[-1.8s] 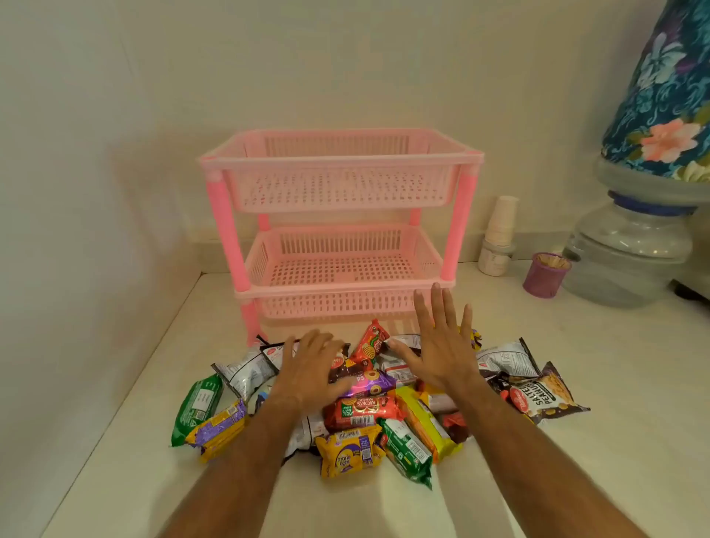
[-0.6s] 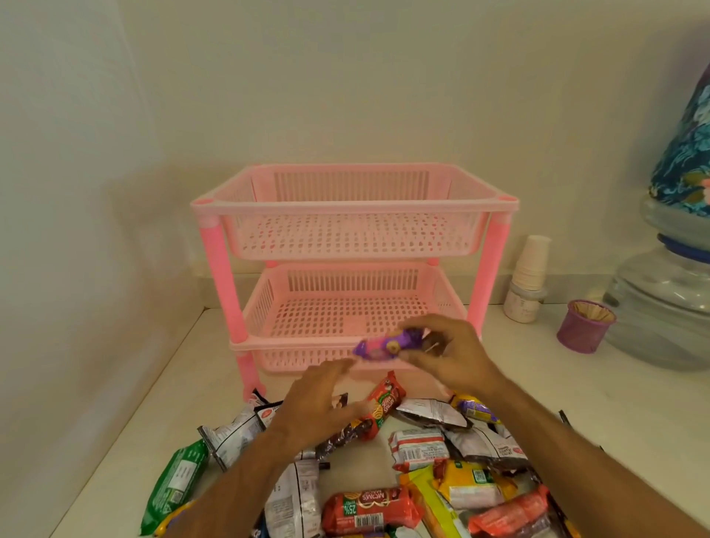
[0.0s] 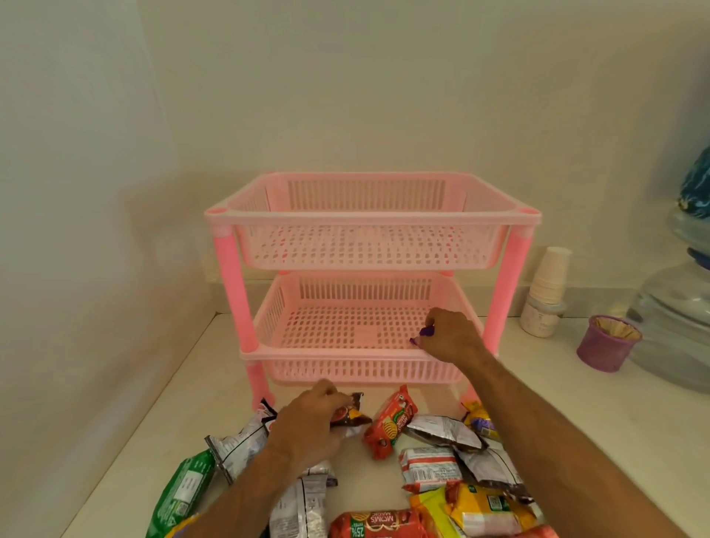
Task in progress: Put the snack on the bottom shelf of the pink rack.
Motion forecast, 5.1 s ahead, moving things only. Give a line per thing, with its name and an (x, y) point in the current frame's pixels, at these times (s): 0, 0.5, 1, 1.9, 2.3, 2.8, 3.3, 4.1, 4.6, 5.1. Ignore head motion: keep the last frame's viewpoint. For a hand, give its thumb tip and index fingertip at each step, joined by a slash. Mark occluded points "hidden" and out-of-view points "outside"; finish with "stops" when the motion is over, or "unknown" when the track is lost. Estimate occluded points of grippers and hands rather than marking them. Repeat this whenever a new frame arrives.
salted peanuts packet: (347, 417) (339, 373) (365, 335) (414, 313) (421, 315) stops
salted peanuts packet: (286, 442) (286, 442) (286, 442) (316, 449) (330, 387) (376, 313) (393, 331) (375, 334) stops
blue cookie pack: (250, 527) (250, 527) (250, 527) (250, 527) (250, 527) (250, 527) (255, 525) (310, 348) (361, 308) (361, 315)
salted peanuts packet: (237, 446) (237, 446) (237, 446) (237, 446) (237, 446) (237, 446) (237, 446) (237, 446) (264, 439) (291, 412)
left hand: (357, 426)/(353, 398) (338, 371)/(347, 348) (324, 356)/(327, 340) (292, 433)/(325, 418) (332, 400)/(336, 361) (259, 509)/(265, 472) (273, 495)/(291, 458) (306, 349)/(295, 335) (274, 461)/(264, 406) (300, 421)/(305, 374)
right hand: (418, 338)/(429, 332) (384, 333)/(390, 319) (391, 336)/(388, 324) (413, 324)/(412, 317) (355, 401)/(341, 357) (409, 322)/(400, 296) (401, 335)/(399, 328) (325, 364)/(327, 332) (377, 323)/(377, 311) (363, 317)/(363, 309)

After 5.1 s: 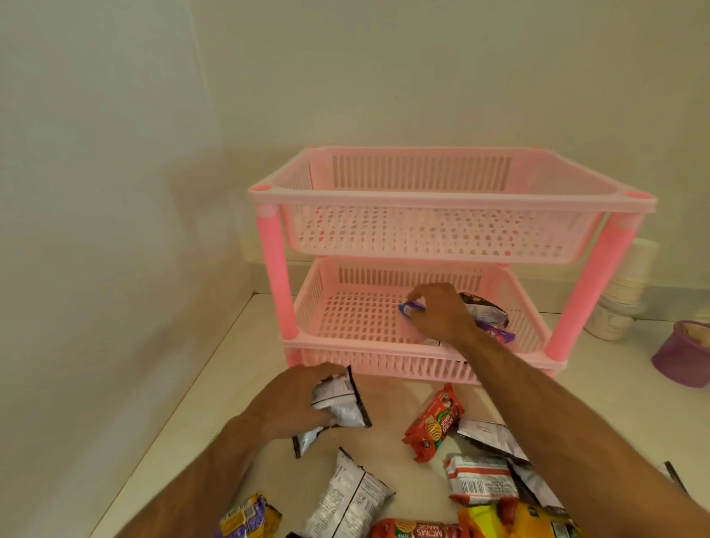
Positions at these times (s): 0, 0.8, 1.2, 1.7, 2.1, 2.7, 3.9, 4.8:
blue cookie pack: (413, 308) (426, 313) (437, 316) stops
salted peanuts packet: (334, 408) (351, 354) (396, 295) (396, 302) (397, 290) stops
green biscuit pack: (223, 479) (223, 479) (218, 487) (238, 454) (325, 371) (388, 305) (402, 338) (402, 338)
salted peanuts packet: (347, 499) (347, 499) (347, 499) (347, 499) (347, 499) (347, 499) (358, 358) (371, 283)
left hand: (341, 416)/(347, 366) (330, 350)/(314, 315) (258, 472)/(238, 441) (275, 441)/(263, 407) (336, 358)/(324, 330) (370, 436)/(349, 410) (364, 371)/(334, 328) (290, 500)/(297, 462)
right hand: (410, 308)/(409, 299) (375, 343)/(382, 317) (406, 302)/(410, 298) (397, 320)/(405, 305) (353, 337)/(352, 295) (389, 328)/(397, 294) (360, 367)/(365, 332) (387, 291)/(380, 290)

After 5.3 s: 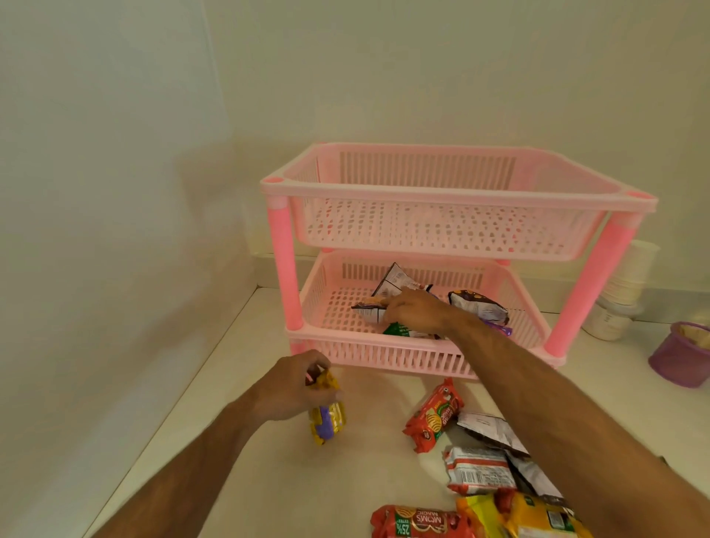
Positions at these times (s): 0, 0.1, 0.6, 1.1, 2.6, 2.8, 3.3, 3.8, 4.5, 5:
salted peanuts packet: (372, 311) (370, 309) (350, 282) stops
yellow and purple biscuit pack: (325, 407) (336, 394) (378, 352) (422, 308) hidden hidden (388, 348) stops
yellow and purple biscuit pack: hidden hidden outside outside (353, 352) (361, 341) (421, 277) (385, 294) (359, 303) (351, 289)
left hand: (341, 394)/(330, 372) (347, 377)/(335, 357) (363, 344)/(352, 338) outside/(389, 507) (354, 381)/(339, 341) (356, 379)/(335, 338) (351, 423)/(332, 386) stops
right hand: (387, 320)/(383, 322) (388, 311)/(384, 311) (382, 364)/(379, 327) (415, 325)/(429, 300) (364, 362)/(361, 323) (374, 347)/(373, 314) (428, 288)/(433, 267) (385, 306)/(397, 288) (362, 304)/(360, 286) (354, 304)/(356, 285)

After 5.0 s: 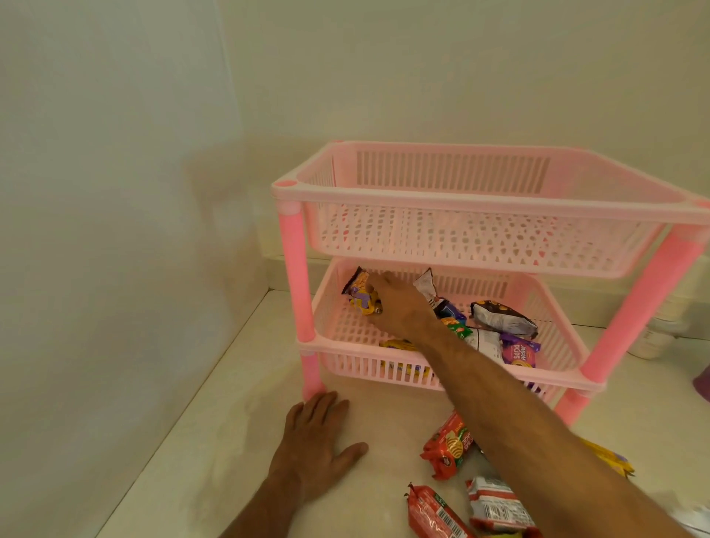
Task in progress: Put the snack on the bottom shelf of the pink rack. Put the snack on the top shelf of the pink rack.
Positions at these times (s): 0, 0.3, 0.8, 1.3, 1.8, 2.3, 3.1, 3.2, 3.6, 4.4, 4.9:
yellow and purple biscuit pack: (366, 297) (366, 321) stops
salted peanuts packet: outside outside outside outside (668, 530) (566, 495) (561, 457) (563, 435) (592, 302) (380, 196) (441, 215)
yellow and purple biscuit pack: (608, 458) (608, 458) (608, 458) (608, 458) (608, 458) (608, 458) (608, 458) (608, 458) (608, 458) (569, 430) (674, 156)
red Mom's Magic biscuit pack: (437, 515) (437, 515) (437, 515) (437, 515) (425, 509) (398, 494) outside stops
long lime-yellow snack pack: outside outside outside outside outside outside (429, 536) stops
left hand: (361, 442)/(345, 397) (361, 442)/(345, 396) (360, 439)/(344, 397) (362, 471)/(348, 437) outside outside (540, 521)/(522, 436) (566, 509)/(551, 409) (569, 332)/(558, 266) (378, 192)/(374, 177) (628, 89)/(561, 140)
right hand: (370, 314)/(371, 293) (367, 341)/(368, 309) (373, 322)/(384, 290) (526, 445)/(528, 406) outside/(655, 518) outside/(546, 495) (580, 469)/(584, 445) (580, 449)/(588, 420) (604, 370)/(589, 371) (581, 454)/(590, 426) (658, 202)/outside

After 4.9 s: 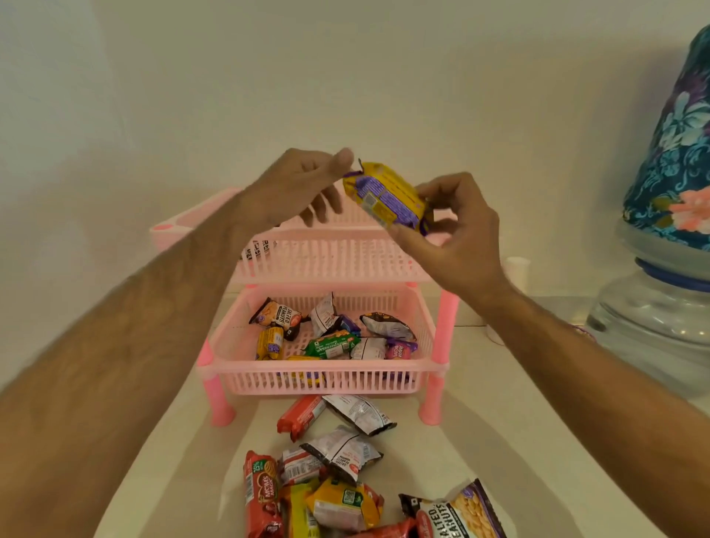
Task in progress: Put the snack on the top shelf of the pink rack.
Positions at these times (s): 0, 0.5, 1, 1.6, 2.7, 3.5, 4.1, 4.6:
yellow and purple biscuit pack: (386, 199) (311, 155) (303, 223) (324, 256) stops
salted peanuts packet: (455, 515) (455, 515) (456, 517) (398, 266) (324, 204) (294, 234) stops
yellow and white snack pack: (344, 505) (344, 505) (344, 505) (344, 505) (332, 503) (360, 473) (398, 253) (326, 159)
left hand: (360, 159)/(353, 188) (321, 174)/(298, 140) (297, 216)/(295, 200) (335, 190)/(365, 180) (305, 215)/(302, 191) (354, 194)/(350, 190) (402, 269)/(399, 243) (334, 180)/(323, 141)
right hand: (396, 226)/(422, 197) (389, 366)/(391, 349) (436, 529)/(421, 478) (395, 268)/(420, 239) (328, 525)/(330, 458) (371, 478)/(351, 448) (398, 278)/(401, 249) (382, 391)/(381, 375)

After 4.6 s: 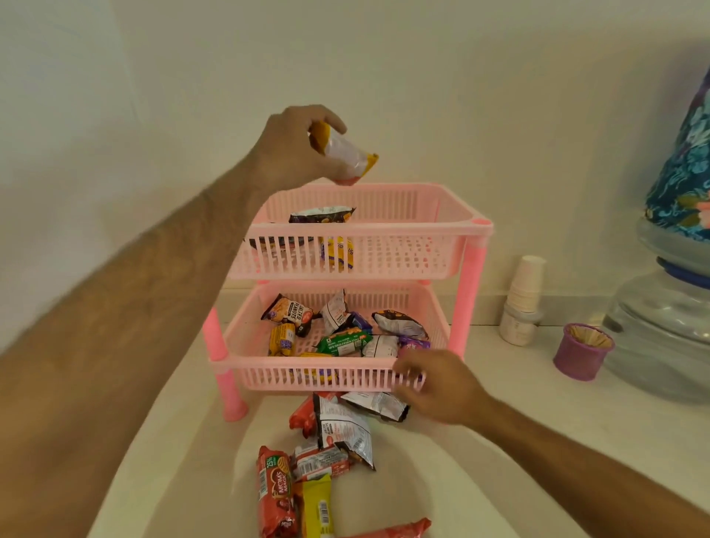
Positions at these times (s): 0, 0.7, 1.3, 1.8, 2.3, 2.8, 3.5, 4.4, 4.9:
yellow and white snack pack: (343, 154) (343, 217) hidden hidden (351, 217) stops
salted peanuts packet: (375, 405) (370, 405) (378, 366) (389, 221) (380, 175) (394, 226) (408, 220) stops
salted peanuts packet: (345, 430) (345, 430) (345, 430) (345, 430) (333, 426) (338, 423) (395, 289) (377, 155) (412, 202)
left hand: (351, 176)/(340, 136) (358, 198)/(338, 180) (399, 204)/(392, 209) (390, 202)/(388, 186) (382, 158)/(372, 150) (400, 209)/(393, 206) (405, 247)/(411, 221) (378, 137)/(362, 132) (407, 200)/(397, 187)
right hand: (397, 389)/(395, 374) (401, 425)/(395, 412) (418, 359)/(407, 350) (409, 296)/(421, 276) (344, 471)/(342, 426) (368, 438)/(358, 417) (403, 314)/(410, 294) (340, 474)/(306, 442) (337, 454)/(313, 437)

